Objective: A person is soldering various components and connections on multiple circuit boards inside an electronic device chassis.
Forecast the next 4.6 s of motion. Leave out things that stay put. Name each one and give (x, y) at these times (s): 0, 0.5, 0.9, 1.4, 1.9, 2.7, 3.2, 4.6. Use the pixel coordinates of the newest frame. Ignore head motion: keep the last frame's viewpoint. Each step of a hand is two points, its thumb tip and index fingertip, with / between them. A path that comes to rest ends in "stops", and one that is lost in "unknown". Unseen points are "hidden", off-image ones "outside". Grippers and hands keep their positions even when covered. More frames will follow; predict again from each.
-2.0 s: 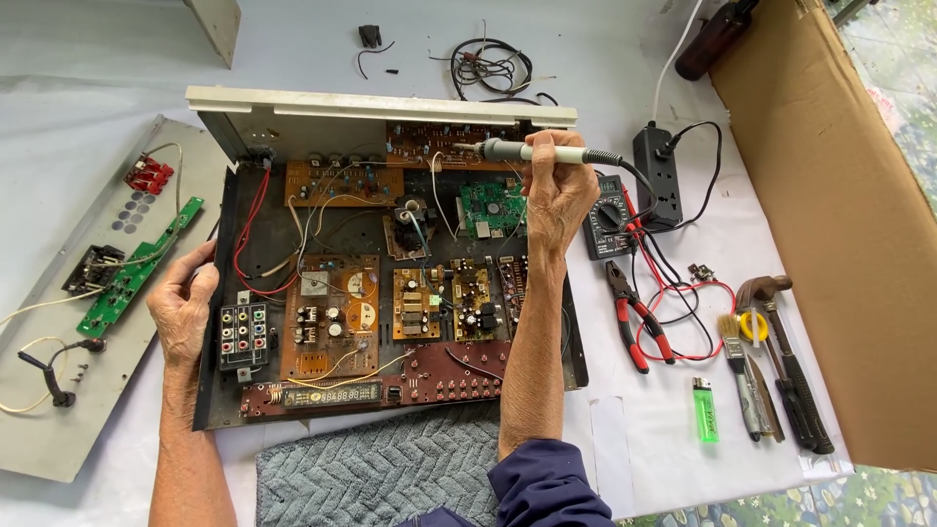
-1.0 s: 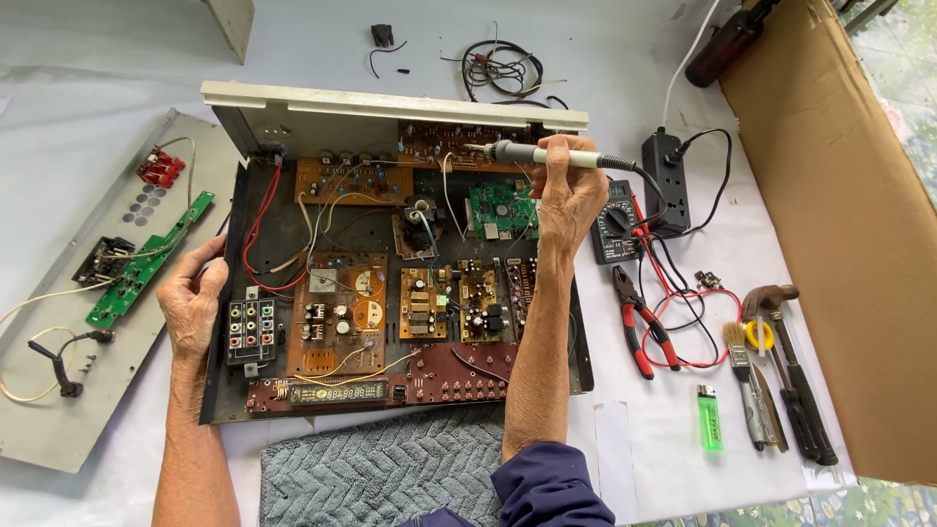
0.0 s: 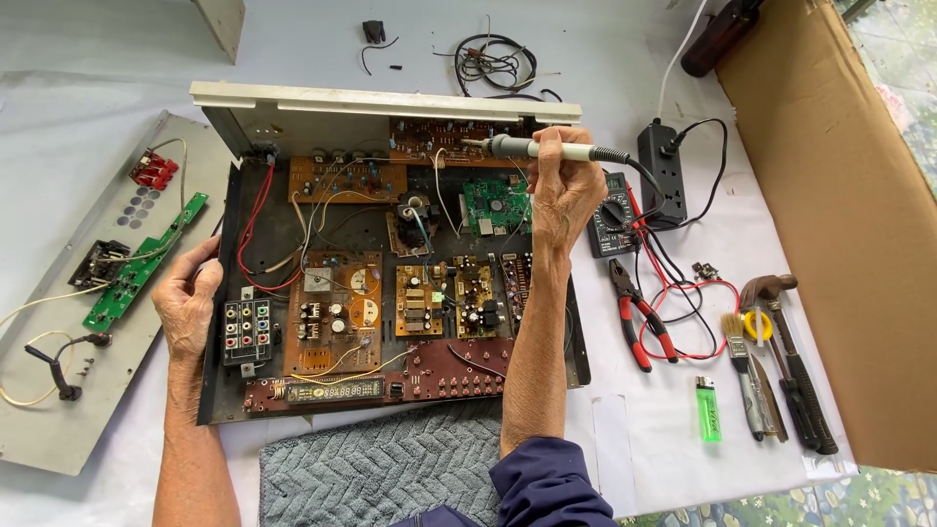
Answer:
grey and white soldering iron: (534, 148) (526, 148) (516, 148) (530, 148) (494, 150) (478, 151) (483, 150) (532, 145)
right hand: (552, 134)/(535, 146) (542, 134)/(529, 149) (522, 136)/(515, 151) (549, 132)/(534, 142) (512, 132)/(498, 140) (488, 133)/(478, 142) (498, 131)/(485, 141) (559, 132)/(540, 140)

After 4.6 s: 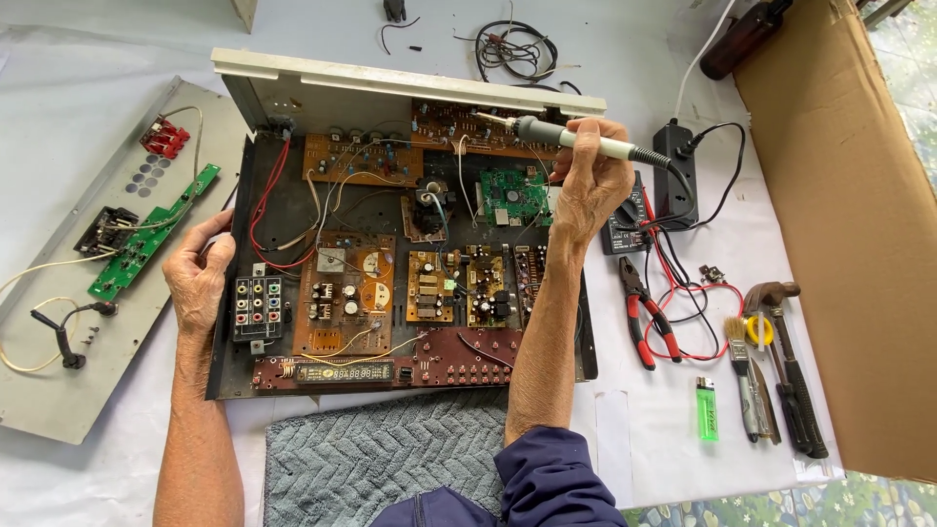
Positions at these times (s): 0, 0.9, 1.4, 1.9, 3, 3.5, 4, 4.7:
grey and white soldering iron: (564, 136) (568, 137) (570, 135) (565, 140) (554, 139) (562, 140) (581, 148) (523, 153)
right hand: (593, 125)/(572, 132) (587, 125)/(572, 131) (589, 124)/(575, 129) (583, 127)/(567, 133) (568, 129)/(557, 140) (578, 129)/(563, 138) (610, 134)/(589, 144) (546, 132)/(528, 144)

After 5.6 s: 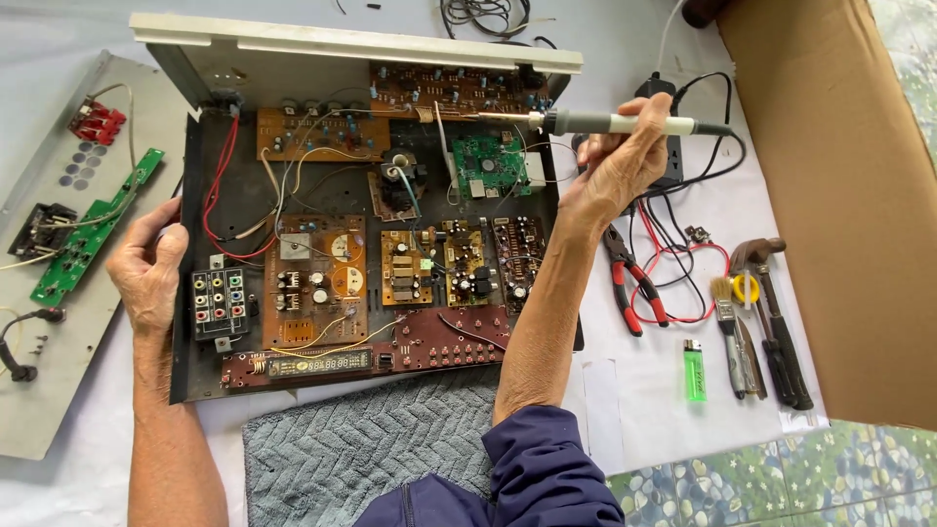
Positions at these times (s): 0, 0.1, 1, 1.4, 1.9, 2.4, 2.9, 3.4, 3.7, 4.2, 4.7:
grey and white soldering iron: (612, 123) (607, 124) (611, 164) (641, 219) (638, 231) (631, 231) (635, 235) (632, 236) (613, 235) stops
right hand: (661, 101)/(620, 121) (659, 102)/(620, 118) (649, 138)/(619, 153) (677, 201)/(647, 215) (675, 219)/(645, 230) (668, 218)/(642, 228) (673, 222)/(645, 233) (670, 221)/(642, 233) (647, 219)/(623, 231) stops

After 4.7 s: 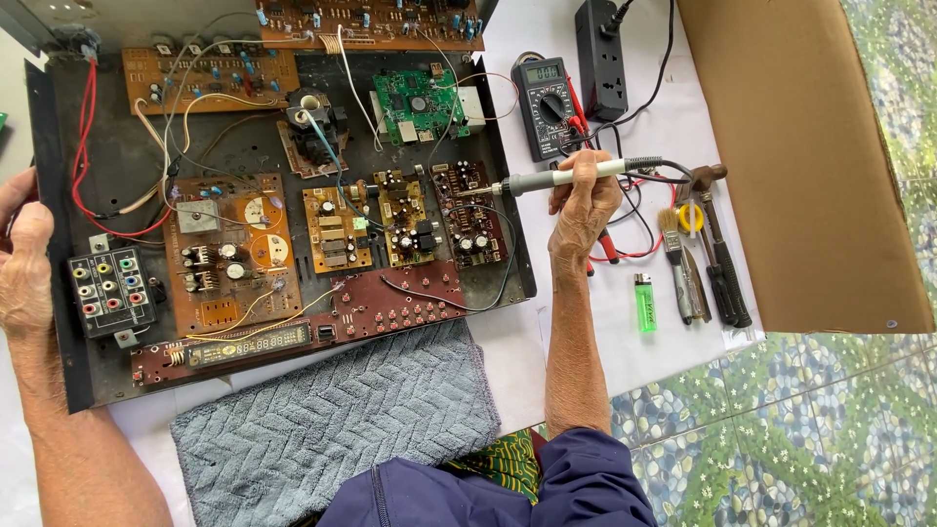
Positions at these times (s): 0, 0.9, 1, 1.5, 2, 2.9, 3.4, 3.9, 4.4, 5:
grey and white soldering iron: (555, 177) (554, 184) (554, 184) (555, 182) (563, 180) (561, 191) (560, 190) (569, 188) (559, 178) (524, 182)
right hand: (586, 154)/(565, 173) (587, 157)/(566, 178) (586, 158)/(565, 178) (585, 156)/(563, 179) (595, 156)/(572, 178) (595, 167)/(573, 185) (592, 168)/(573, 185) (603, 163)/(582, 184) (595, 159)/(572, 178) (554, 160)/(532, 177)

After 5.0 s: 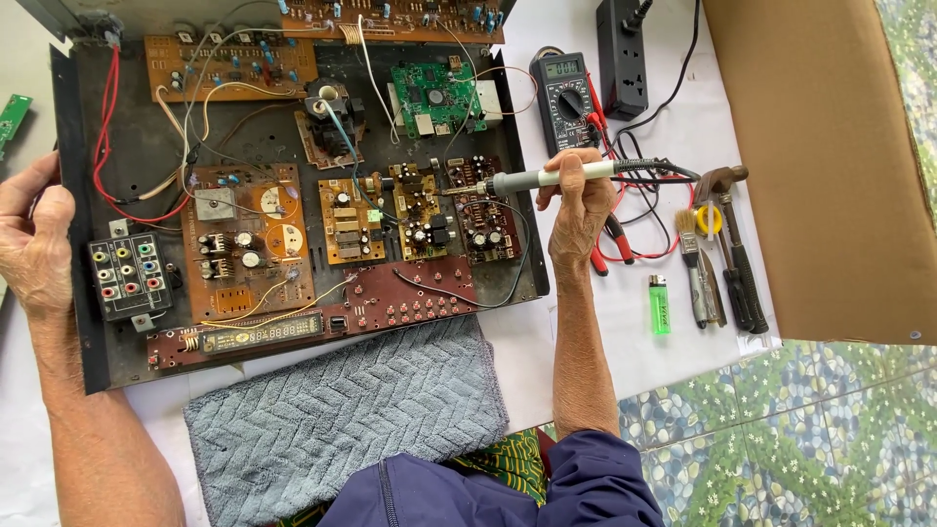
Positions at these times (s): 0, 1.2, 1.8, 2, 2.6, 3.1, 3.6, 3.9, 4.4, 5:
grey and white soldering iron: (542, 179) (540, 174) (526, 182) (515, 183) (529, 182) (524, 185) (526, 181) (522, 182) (517, 184) (503, 203)
right hand: (573, 157)/(550, 174) (572, 157)/(549, 169) (559, 161)/(537, 176) (545, 164)/(524, 178) (561, 162)/(538, 179) (554, 164)/(532, 179) (559, 161)/(536, 177) (554, 161)/(532, 178) (548, 165)/(526, 182) (523, 186)/(510, 196)

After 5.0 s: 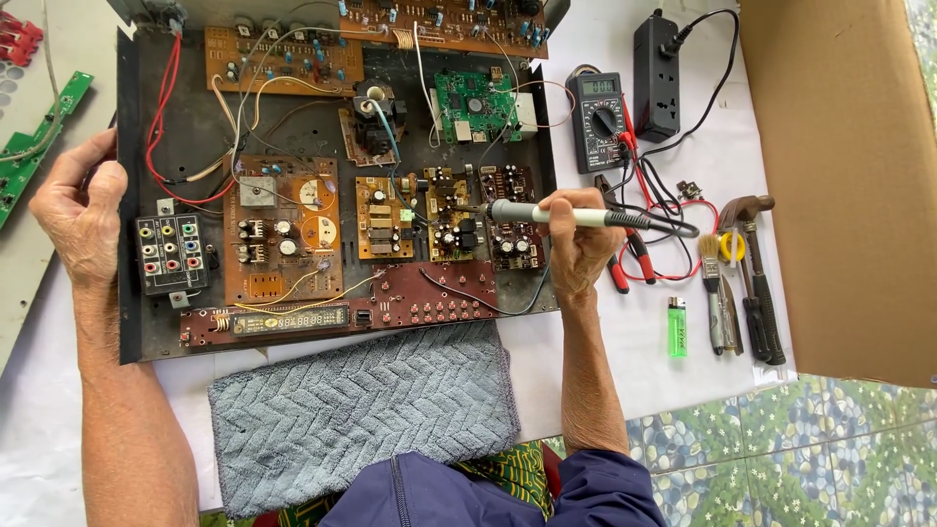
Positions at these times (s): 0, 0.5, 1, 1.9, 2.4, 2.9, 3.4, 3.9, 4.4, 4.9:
grey and white soldering iron: (539, 214) (507, 241) (532, 220) (527, 214) (529, 212) (544, 209) (550, 207) (551, 215) (552, 214) (552, 208)
right hand: (562, 198)/(546, 207) (515, 232)/(512, 237) (555, 209)/(543, 216) (554, 202)/(536, 211) (558, 196)/(539, 207) (579, 189)/(553, 208) (583, 185)/(559, 205) (584, 192)/(563, 210) (585, 193)/(560, 209) (573, 189)/(562, 201)

